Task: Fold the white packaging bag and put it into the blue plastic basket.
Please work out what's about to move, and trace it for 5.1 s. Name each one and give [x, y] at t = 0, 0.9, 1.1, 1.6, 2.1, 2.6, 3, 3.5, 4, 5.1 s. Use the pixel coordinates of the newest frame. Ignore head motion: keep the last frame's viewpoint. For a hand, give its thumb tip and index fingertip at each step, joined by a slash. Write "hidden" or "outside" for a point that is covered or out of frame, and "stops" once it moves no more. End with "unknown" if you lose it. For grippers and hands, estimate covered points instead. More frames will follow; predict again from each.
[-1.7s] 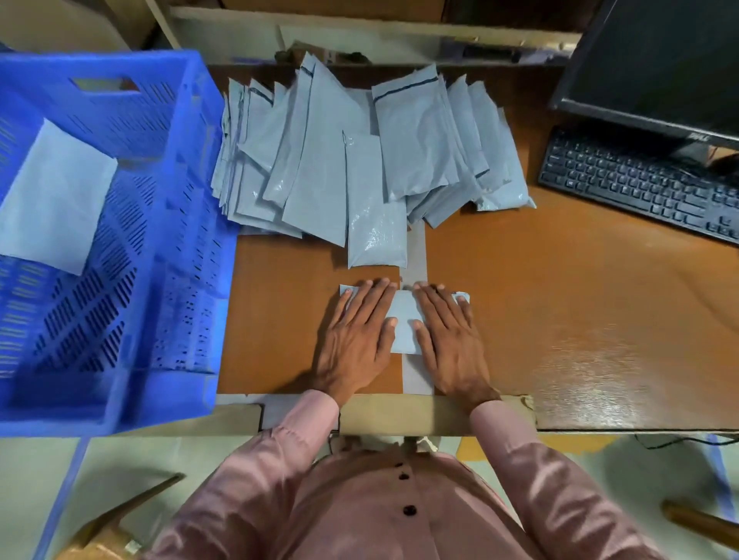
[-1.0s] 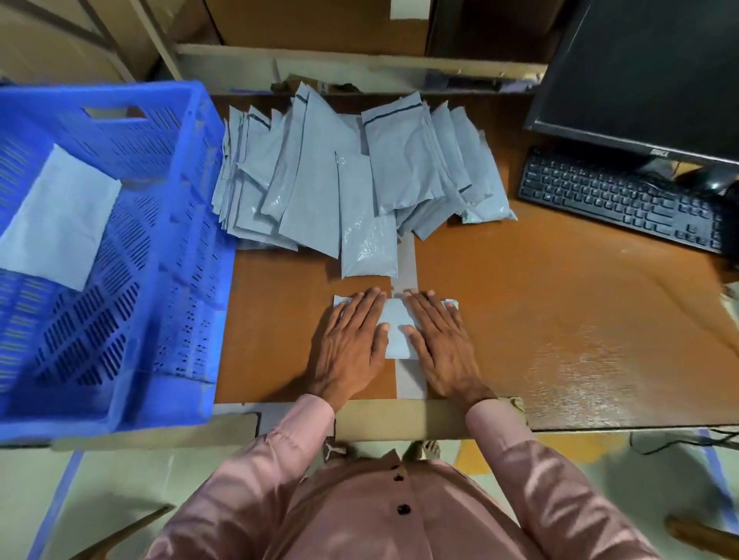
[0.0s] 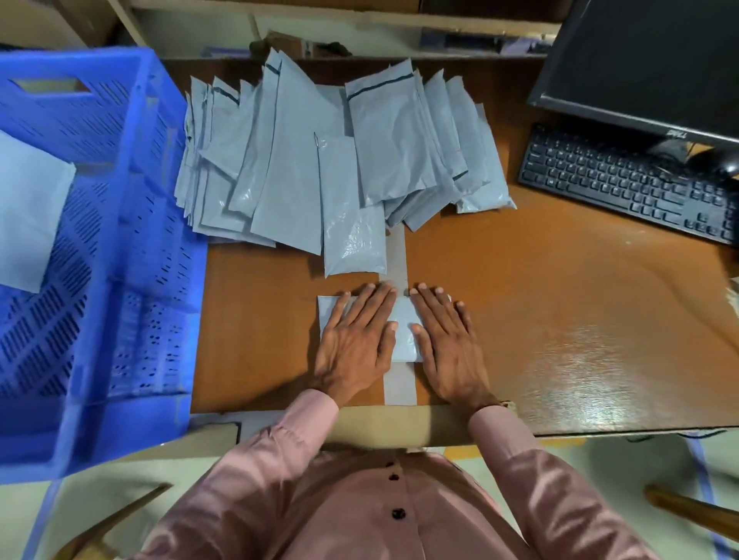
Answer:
white packaging bag: [390, 329] [386, 327] [387, 329] [384, 322] [381, 316] [372, 328] [370, 333] [344, 278] outside [23, 171]
left hand: [390, 322]/[390, 289] [366, 321]/[365, 289] [366, 320]/[365, 288] [369, 356]/[361, 298] [343, 313]/[333, 304] [350, 349]/[344, 308] [345, 375]/[336, 312] [298, 341]/[279, 287] outside outside
right hand: [421, 325]/[420, 292] [393, 322]/[394, 289] [392, 321]/[393, 288] [384, 335]/[396, 291] [415, 329]/[428, 282] [402, 343]/[394, 306] [396, 348]/[397, 312] [360, 306]/[355, 271] [14, 125]/outside [54, 227]/[29, 194]

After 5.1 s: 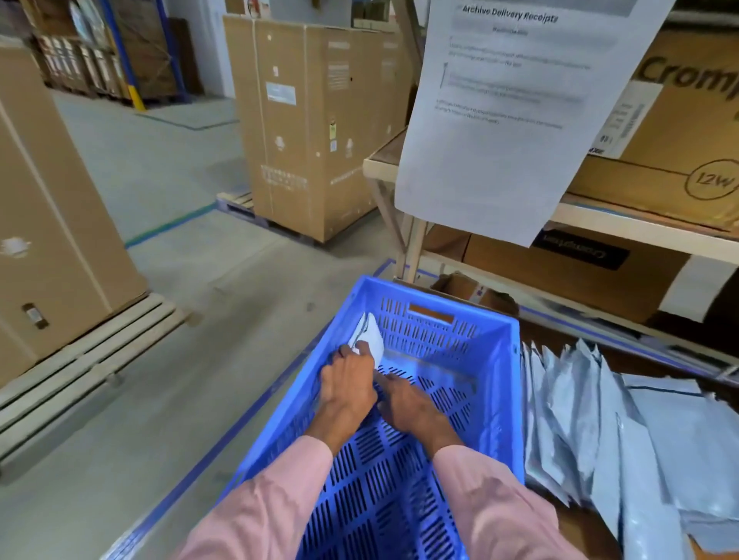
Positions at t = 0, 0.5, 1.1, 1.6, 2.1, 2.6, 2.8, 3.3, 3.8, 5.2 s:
white packaging bag: [365, 346] [362, 353] [344, 362] stops
white packaging bag: [647, 491] [647, 491] [647, 491] [647, 491] [640, 502] [673, 542] [713, 532] [727, 494] outside outside
left hand: [366, 381]/[357, 351] [371, 381]/[371, 372] [427, 376]/[419, 363] [682, 546]/[659, 522] outside outside outside [687, 490]/[617, 438] outside/[706, 496] outside
right hand: [383, 401]/[373, 368] [403, 395]/[387, 386] [485, 373]/[470, 348] outside/[665, 541] outside outside outside outside outside outside

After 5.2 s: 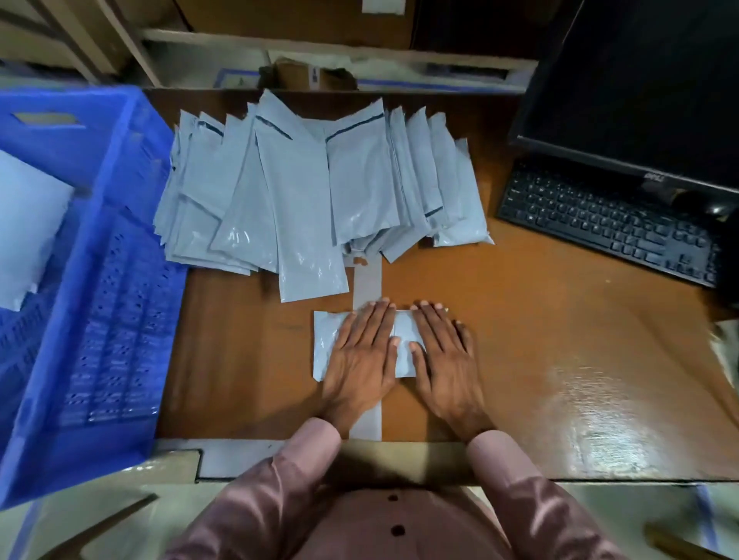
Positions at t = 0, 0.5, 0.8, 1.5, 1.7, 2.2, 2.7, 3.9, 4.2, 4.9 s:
left hand: [392, 337]/[388, 306] [393, 337]/[391, 306] [380, 348]/[380, 320] [363, 338]/[362, 303] [364, 338]/[362, 303] [363, 337]/[363, 304] [353, 338]/[353, 304] [359, 344]/[360, 308] stops
right hand: [419, 342]/[421, 309] [418, 342]/[418, 311] [418, 348]/[420, 318] [390, 340]/[393, 309] [391, 340]/[393, 306] [389, 341]/[391, 308] [380, 343]/[382, 310] [404, 351]/[406, 316] stops

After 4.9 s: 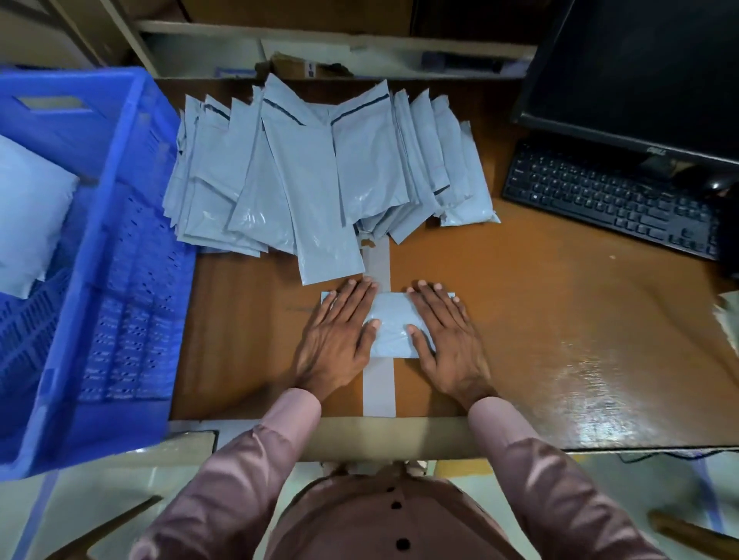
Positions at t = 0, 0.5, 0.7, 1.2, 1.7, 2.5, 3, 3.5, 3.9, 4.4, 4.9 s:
white packaging bag: [389, 324] [388, 335] [389, 333] [384, 345] [381, 343] [373, 334] [372, 335] [370, 334] [370, 333] [365, 334] [364, 333]
left hand: [371, 319]/[369, 283] [368, 358]/[363, 309] [358, 362]/[358, 306] [334, 336]/[305, 304] [359, 342]/[351, 303] [367, 334]/[360, 296] [353, 324]/[356, 294] [342, 326]/[342, 291] [344, 325]/[343, 291] [324, 325]/[325, 293] [324, 325]/[324, 293]
right hand: [416, 324]/[417, 289] [410, 365]/[418, 310] [425, 360]/[422, 310] [455, 329]/[481, 293] [411, 346]/[415, 313] [403, 335]/[407, 301] [399, 333]/[403, 299] [374, 332]/[376, 297] [372, 332]/[375, 296] [361, 329]/[363, 297] [357, 329]/[358, 295]

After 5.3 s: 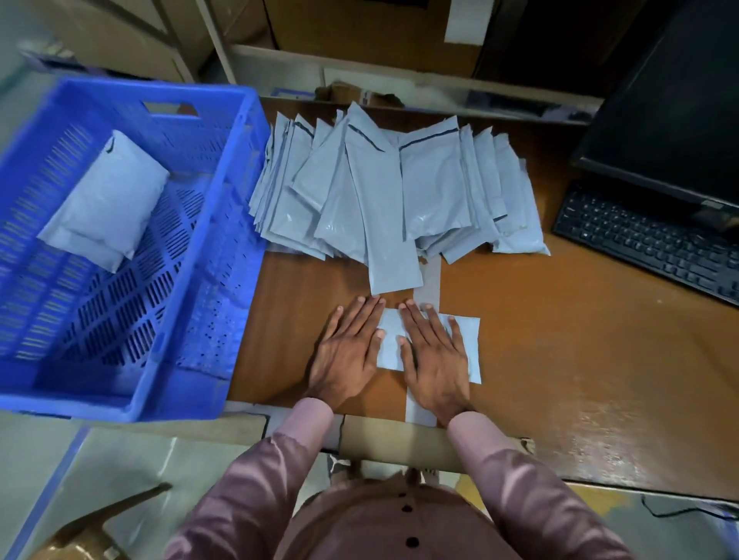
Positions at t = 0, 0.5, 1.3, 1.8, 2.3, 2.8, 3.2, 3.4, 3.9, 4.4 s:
white packaging bag: [411, 343] [417, 343] [418, 342] [420, 343] [419, 341] [419, 342] [420, 346] [421, 346] [434, 347] [429, 350]
left hand: [376, 330]/[378, 302] [404, 338]/[407, 307] [406, 336]/[409, 304] [426, 339]/[429, 308] [426, 338]/[429, 305] [426, 338]/[430, 307] [402, 377]/[407, 329] [402, 376]/[408, 328] [408, 342]/[408, 306] [411, 350]/[419, 322]
right hand: [406, 337]/[408, 307] [435, 347]/[440, 315] [435, 344]/[438, 312] [454, 349]/[458, 316] [454, 345]/[457, 314] [452, 346]/[456, 315] [459, 387]/[458, 334] [462, 381]/[460, 333] [488, 327]/[504, 299] [452, 354]/[456, 323]

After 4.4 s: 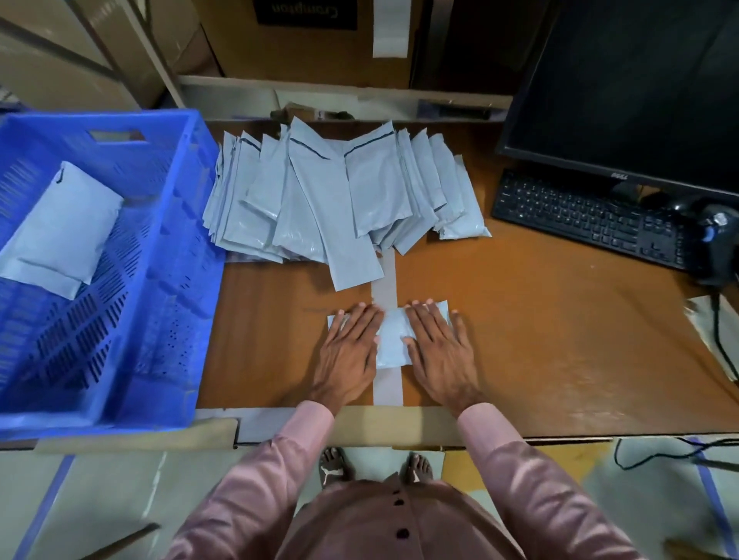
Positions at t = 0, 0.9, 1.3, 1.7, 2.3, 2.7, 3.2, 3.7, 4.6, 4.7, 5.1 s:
white packaging bag: [390, 336] [392, 335] [393, 341] [392, 339] [391, 339] [387, 342] [334, 299] [116, 238] [71, 219] [74, 215] [71, 202]
left hand: [373, 337]/[379, 311] [379, 334]/[379, 303] [375, 337]/[373, 308] [374, 332]/[375, 302] [375, 333]/[375, 301] [378, 340]/[380, 296] [318, 299]/[316, 280] [77, 235]/[83, 204] [36, 247]/[37, 239] [39, 242]/[40, 234] [52, 242]/[40, 210]
right hand: [411, 336]/[413, 308] [413, 333]/[412, 305] [406, 338]/[407, 311] [403, 336]/[402, 306] [400, 336]/[399, 306] [397, 337]/[402, 304] [355, 273]/[347, 256] [156, 187]/[144, 181] [73, 206]/[98, 191] [72, 206]/[93, 193] [73, 211]/[86, 190]

